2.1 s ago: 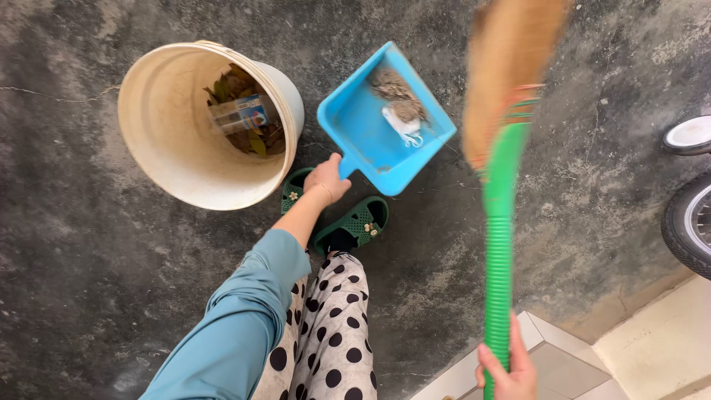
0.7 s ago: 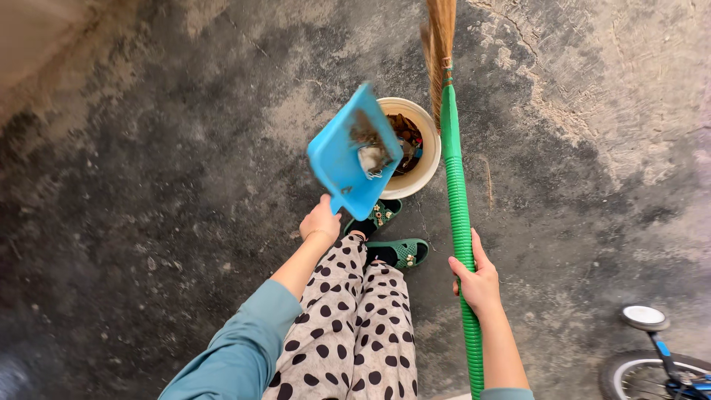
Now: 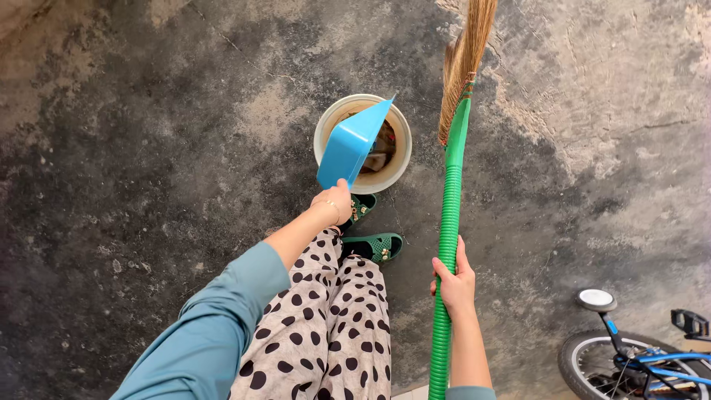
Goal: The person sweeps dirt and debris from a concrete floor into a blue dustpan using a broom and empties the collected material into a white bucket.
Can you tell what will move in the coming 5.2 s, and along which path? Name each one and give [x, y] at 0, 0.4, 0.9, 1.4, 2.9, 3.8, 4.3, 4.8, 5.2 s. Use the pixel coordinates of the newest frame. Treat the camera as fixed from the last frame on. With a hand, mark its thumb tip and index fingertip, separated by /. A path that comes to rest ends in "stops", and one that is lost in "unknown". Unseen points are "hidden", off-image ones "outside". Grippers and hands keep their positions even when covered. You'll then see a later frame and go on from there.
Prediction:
blue plastic dustpan: [351, 144] [368, 156] [372, 159] [366, 154] [393, 144] [445, 154] [448, 170] [461, 189] [467, 188]
straw broom with green handle: [452, 183] [461, 192] [469, 198] [462, 199] [452, 234] [492, 251] [503, 220] [473, 286] [554, 261]
left hand: [339, 209]/[337, 191] [348, 218]/[346, 200] [340, 217]/[341, 198] [339, 210]/[336, 199] [370, 217]/[363, 204] [413, 225]/[406, 213] [414, 230]/[407, 220] [425, 243]/[418, 230] [432, 240]/[424, 227]
right hand: [434, 261]/[457, 234] [442, 264]/[465, 240] [447, 268]/[470, 246] [439, 259]/[460, 238] [431, 292]/[438, 279] [459, 309]/[474, 293] [478, 256]/[491, 247] [446, 352]/[450, 338] [522, 297]/[524, 286]

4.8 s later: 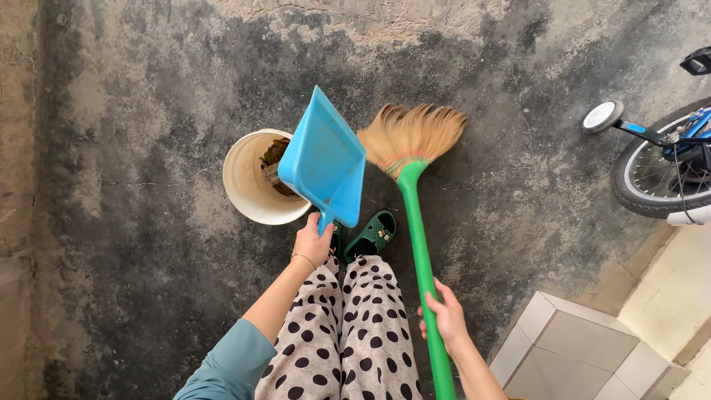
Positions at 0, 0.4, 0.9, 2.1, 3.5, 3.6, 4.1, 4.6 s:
blue plastic dustpan: [324, 159] [329, 154] [343, 154] [337, 166] [329, 178] [328, 179] [326, 178] [319, 169]
straw broom with green handle: [416, 220] [460, 143] [422, 218] [452, 220] [456, 226] [441, 231] [414, 215] [390, 204]
left hand: [332, 225]/[324, 217] [335, 218]/[328, 211] [342, 215]/[336, 209] [333, 217]/[327, 211] [321, 225]/[318, 223] [320, 226]/[317, 223] [317, 226]/[312, 219] [311, 218]/[309, 216]
right hand: [428, 295]/[432, 278] [458, 195]/[459, 183] [439, 286]/[430, 272] [440, 319]/[458, 296] [443, 316]/[461, 288] [430, 318]/[448, 288] [401, 307]/[421, 282] [414, 313]/[424, 283]

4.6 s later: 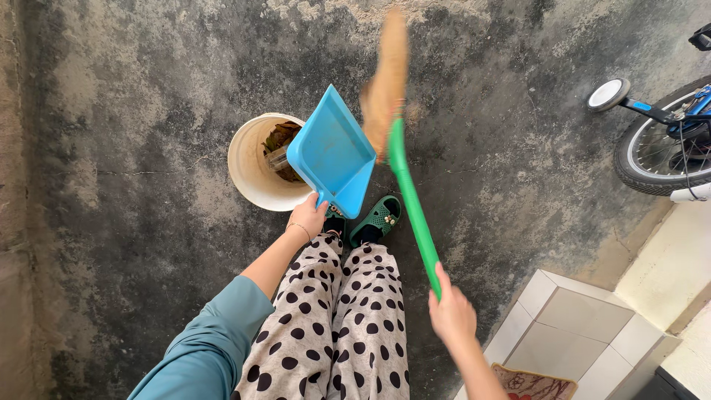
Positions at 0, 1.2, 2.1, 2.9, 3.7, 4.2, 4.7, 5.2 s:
blue plastic dustpan: [332, 153] [348, 159] [391, 176] [386, 164] [371, 172] [365, 172] [356, 186] [352, 191]
straw broom with green handle: [405, 187] [461, 98] [474, 131] [449, 142] [454, 157] [437, 179] [444, 158] [424, 199]
left hand: [326, 203]/[322, 201] [339, 206]/[335, 199] [383, 207]/[375, 204] [378, 194]/[371, 193] [355, 214]/[350, 200] [350, 214]/[346, 201] [344, 231]/[339, 218] [341, 228]/[335, 213]
right hand: [432, 293]/[441, 264] [490, 166]/[503, 148] [499, 167]/[505, 155] [474, 178]/[474, 154] [481, 213]/[484, 188] [474, 235]/[475, 209] [468, 206]/[474, 181] [465, 242]/[461, 217]

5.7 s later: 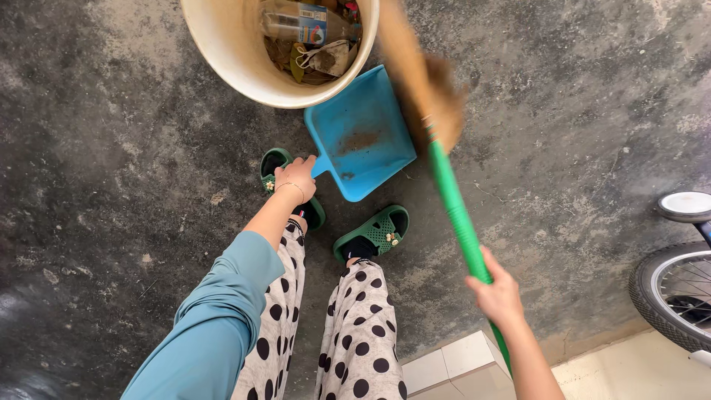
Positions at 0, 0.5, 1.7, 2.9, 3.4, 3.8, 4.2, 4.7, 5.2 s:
blue plastic dustpan: [359, 134] [346, 148] [343, 190] outside outside outside outside outside outside
straw broom with green handle: [449, 191] [500, 220] [493, 264] [427, 136] [430, 158] [454, 173] [460, 190] [472, 193] [386, 227]
left hand: [309, 181]/[313, 157] [294, 198]/[300, 175] [268, 259]/[272, 227] [159, 101]/[148, 74] [161, 97]/[152, 62] [145, 103]/[132, 64] [153, 130]/[140, 61] [156, 135]/[143, 66] [192, 147]/[174, 96]
right hand: [469, 281]/[483, 244] [494, 304]/[515, 272] [461, 357]/[483, 324] [396, 289]/[433, 217] [396, 295]/[428, 235] [414, 298]/[444, 239] [424, 310]/[458, 254] [436, 306]/[472, 253] [370, 356]/[407, 287]

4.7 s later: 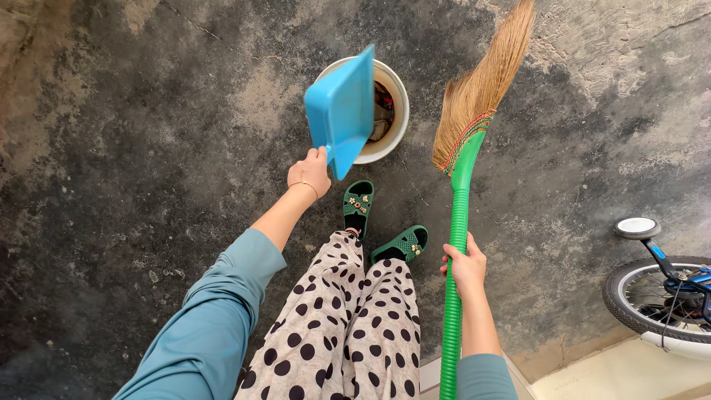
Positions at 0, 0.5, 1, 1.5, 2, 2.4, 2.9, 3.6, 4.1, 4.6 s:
blue plastic dustpan: [341, 111] [351, 116] [352, 113] [336, 98] [357, 102] [364, 105] stops
straw broom with green handle: [460, 200] [424, 215] [457, 212] [446, 186] [429, 184] [419, 204] [496, 241] outside outside outside
left hand: [323, 175]/[320, 147] [339, 181]/[332, 159] [334, 176]/[328, 158] [319, 167]/[314, 160] [340, 175]/[328, 165] [335, 188]/[319, 171] [442, 267]/[433, 245] outside outside outside
right hand: [446, 247]/[462, 228] [419, 266]/[433, 244] [451, 273]/[468, 247] [437, 252]/[456, 229] [426, 245]/[442, 224] [424, 283]/[443, 258] [485, 321]/[498, 310] outside [599, 391]/[593, 382] outside

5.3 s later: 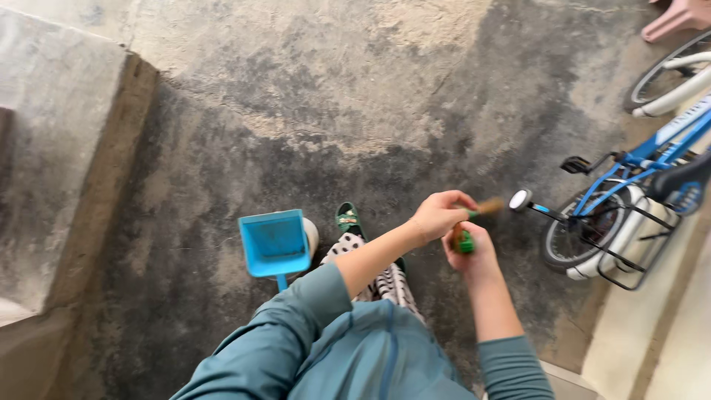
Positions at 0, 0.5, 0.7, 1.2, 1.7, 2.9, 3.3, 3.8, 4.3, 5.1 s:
straw broom with green handle: [467, 222] [377, 101] [363, 52] [256, 127] [272, 114] [184, 122] [195, 6] [128, 65] [147, 42] outside
left hand: [463, 217]/[474, 209] [375, 132]/[378, 131] [349, 125]/[355, 120] [318, 147]/[326, 157] [306, 119]/[308, 124] [223, 119]/[228, 128] [198, 119]/[207, 124] [192, 97]/[200, 103] [162, 70]/[174, 78] [154, 8]/[170, 21]
right hand: [457, 225]/[453, 223] [394, 114]/[397, 118] [374, 98]/[372, 102] [326, 164]/[316, 153] [317, 108]/[321, 106] [225, 94]/[228, 98] [231, 30]/[233, 26] [177, 27]/[184, 33] [187, 14]/[189, 13] outside

